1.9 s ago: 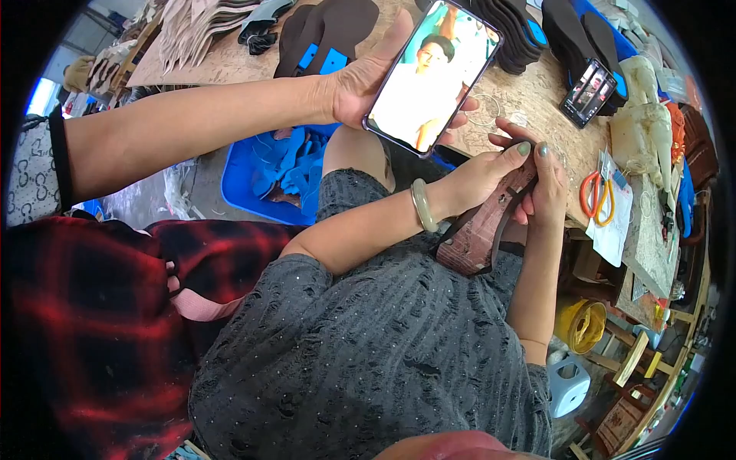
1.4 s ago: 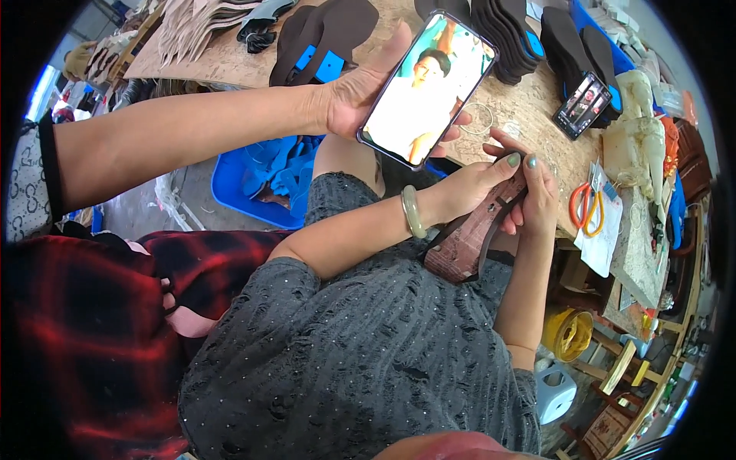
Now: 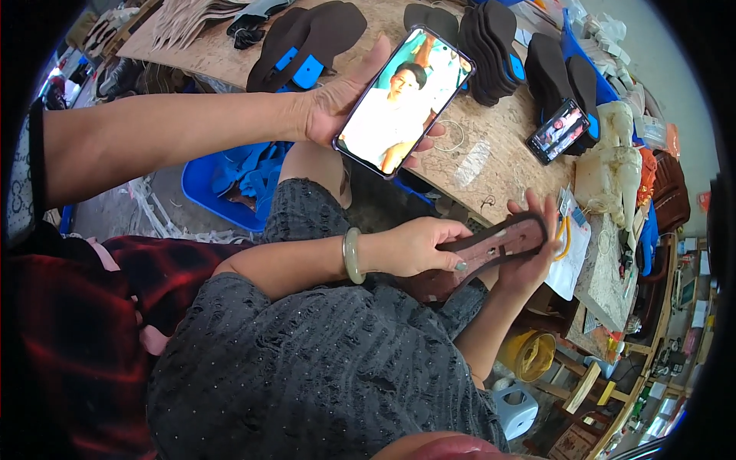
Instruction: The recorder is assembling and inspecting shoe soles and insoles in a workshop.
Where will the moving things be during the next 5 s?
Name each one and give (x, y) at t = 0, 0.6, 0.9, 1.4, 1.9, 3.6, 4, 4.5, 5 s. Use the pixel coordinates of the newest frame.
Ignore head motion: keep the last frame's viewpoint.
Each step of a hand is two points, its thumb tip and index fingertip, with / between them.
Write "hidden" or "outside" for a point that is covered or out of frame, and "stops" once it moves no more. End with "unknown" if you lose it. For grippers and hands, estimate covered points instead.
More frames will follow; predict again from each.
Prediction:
dark brown insole with pinkish underside and blue heel patch: (481, 251) (495, 248) (495, 252) (504, 255) (511, 252) (509, 263) stops
left hand: (464, 265)/(474, 244) (469, 246)/(476, 218) (464, 238)/(472, 222) (459, 235)/(473, 223) (466, 223)/(475, 215) (476, 236)/(479, 228) (477, 239)/(482, 228) (474, 237)/(478, 227) (476, 235)/(476, 226)
right hand: (561, 243)/(544, 198) (511, 239)/(508, 209) (521, 243)/(516, 208) (543, 245)/(539, 213) (542, 246)/(547, 209) (546, 253)/(547, 221) stops

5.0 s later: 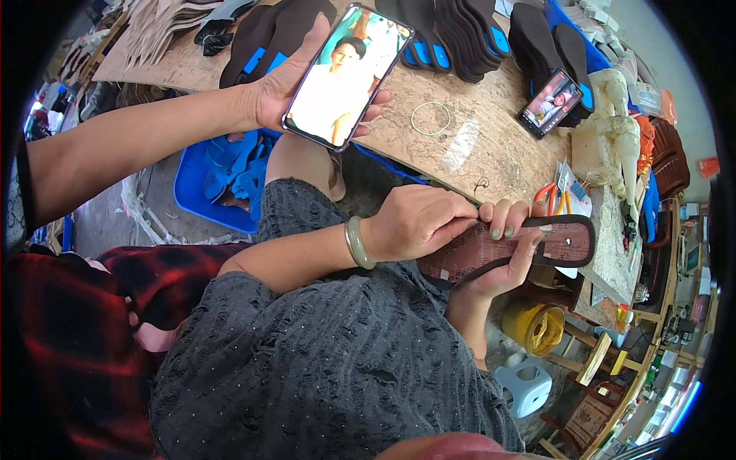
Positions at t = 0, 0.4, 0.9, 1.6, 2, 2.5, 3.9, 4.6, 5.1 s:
dark brown insole with pinkish underside and blue heel patch: (506, 247) (507, 248) (504, 241) (515, 227) (524, 239) (515, 236) (521, 223) (489, 176) (487, 177)
left hand: (469, 223)/(468, 215) (471, 224)/(470, 216) (466, 219)/(465, 211) (468, 191)/(473, 186) (475, 204)/(485, 200) (473, 209)/(482, 202) (483, 189)/(490, 178) (472, 154)/(477, 150) (467, 152)/(472, 150)

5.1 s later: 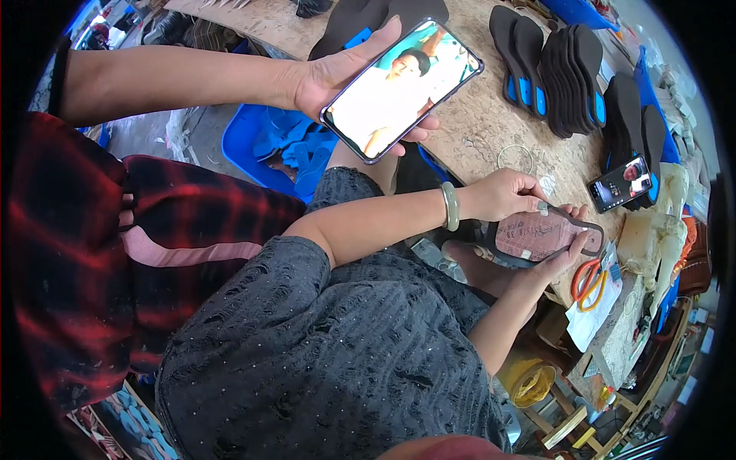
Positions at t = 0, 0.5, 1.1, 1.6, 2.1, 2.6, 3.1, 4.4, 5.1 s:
dark brown insole with pinkish underside and blue heel patch: (545, 236) (545, 236) (546, 235) (545, 235) (544, 235) (542, 228) (547, 218) (561, 212) (512, 171)
left hand: (538, 208)/(542, 206) (538, 208)/(542, 206) (538, 210)/(543, 208) (541, 208)/(545, 206) (539, 211)/(543, 208) (535, 198)/(541, 197) (536, 189)/(542, 190) (528, 156)/(543, 194) (645, 82)/(645, 84)
right hand: (588, 233)/(579, 207) (588, 234)/(580, 207) (588, 235)/(579, 208) (586, 234)/(578, 207) (585, 233)/(579, 207) (576, 250)/(567, 218) (501, 319)/(511, 314) (515, 263)/(501, 193) (500, 298)/(504, 290)

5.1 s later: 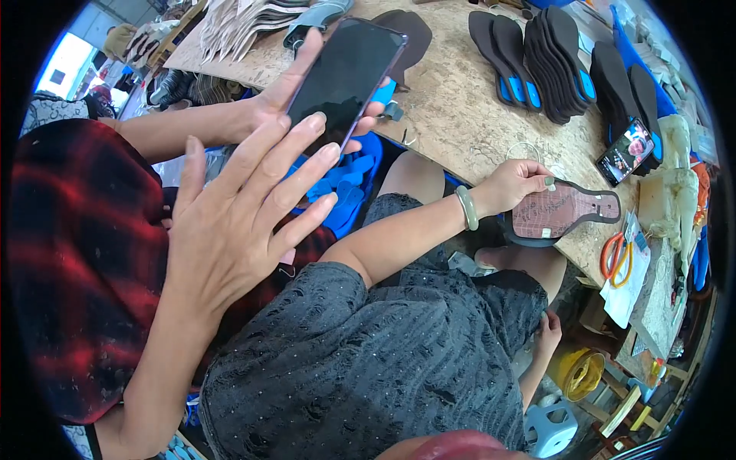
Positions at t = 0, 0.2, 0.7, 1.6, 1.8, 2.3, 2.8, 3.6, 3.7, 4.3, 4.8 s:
dark brown insole with pinkish underside and blue heel patch: (560, 210) (582, 267) (586, 265) (590, 240) (589, 248) (589, 254) stops
right hand: (541, 329)/(546, 322) (540, 353)/(548, 347) (552, 343)/(557, 337) (605, 267)/(602, 259) stops

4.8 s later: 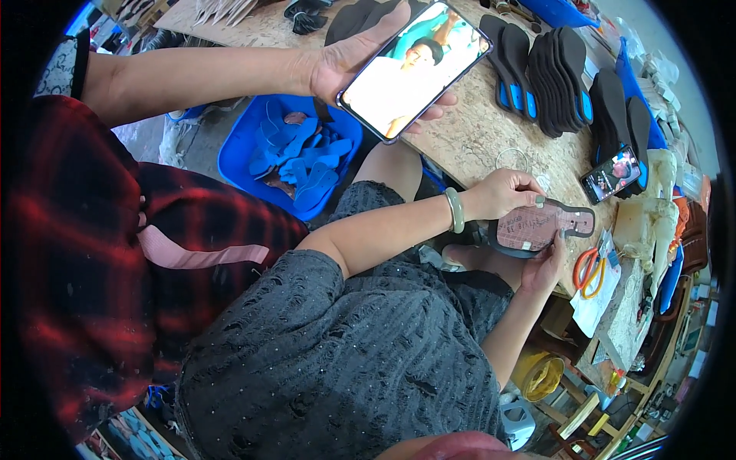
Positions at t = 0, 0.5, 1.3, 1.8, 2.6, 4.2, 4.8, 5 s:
dark brown insole with pinkish underside and blue heel patch: (542, 225) (541, 225) (540, 225) (541, 225) (540, 223) (545, 238) (500, 230) (501, 259)
right hand: (559, 234)/(554, 221) (559, 233)/(554, 220) (558, 234)/(554, 221) (559, 234)/(554, 222) (558, 232)/(553, 221) (562, 251)/(558, 234) (500, 261)/(497, 244) (579, 246)/(564, 213)

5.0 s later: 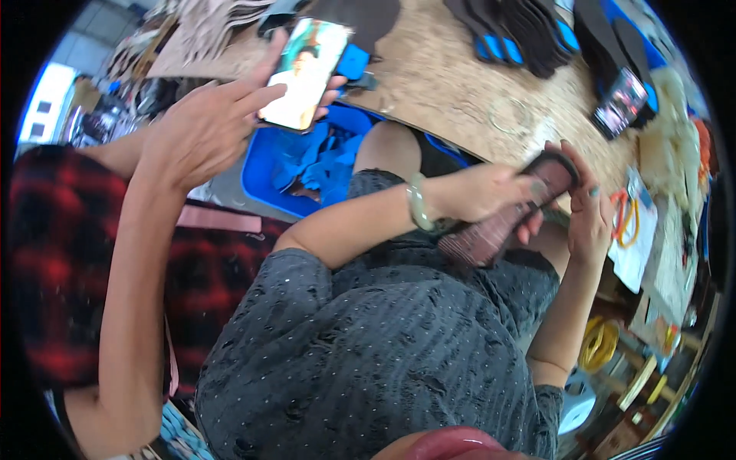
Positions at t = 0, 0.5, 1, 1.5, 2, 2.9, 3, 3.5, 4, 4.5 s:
dark brown insole with pinkish underside and blue heel patch: (509, 213) (509, 225) (616, 206) (516, 136) (514, 130) (491, 111) (494, 110) (497, 135) (486, 168) (480, 166)
left hand: (539, 184)/(547, 211) (539, 207)/(547, 232) (562, 239)/(577, 269) (511, 128)/(548, 162) (509, 122)/(546, 156) (501, 118)/(532, 135) (504, 121)/(533, 136) (490, 103)/(479, 76) (482, 103)/(488, 108) (455, 80)/(485, 86)
right hand: (591, 178)/(567, 147) (553, 203)/(536, 167) (651, 383)/(692, 339) (489, 244)/(495, 222) (543, 236)/(549, 212) (527, 210)/(522, 190) (531, 203)/(529, 185) (517, 231)/(518, 212) (524, 113)/(519, 114) (533, 100)/(519, 99)

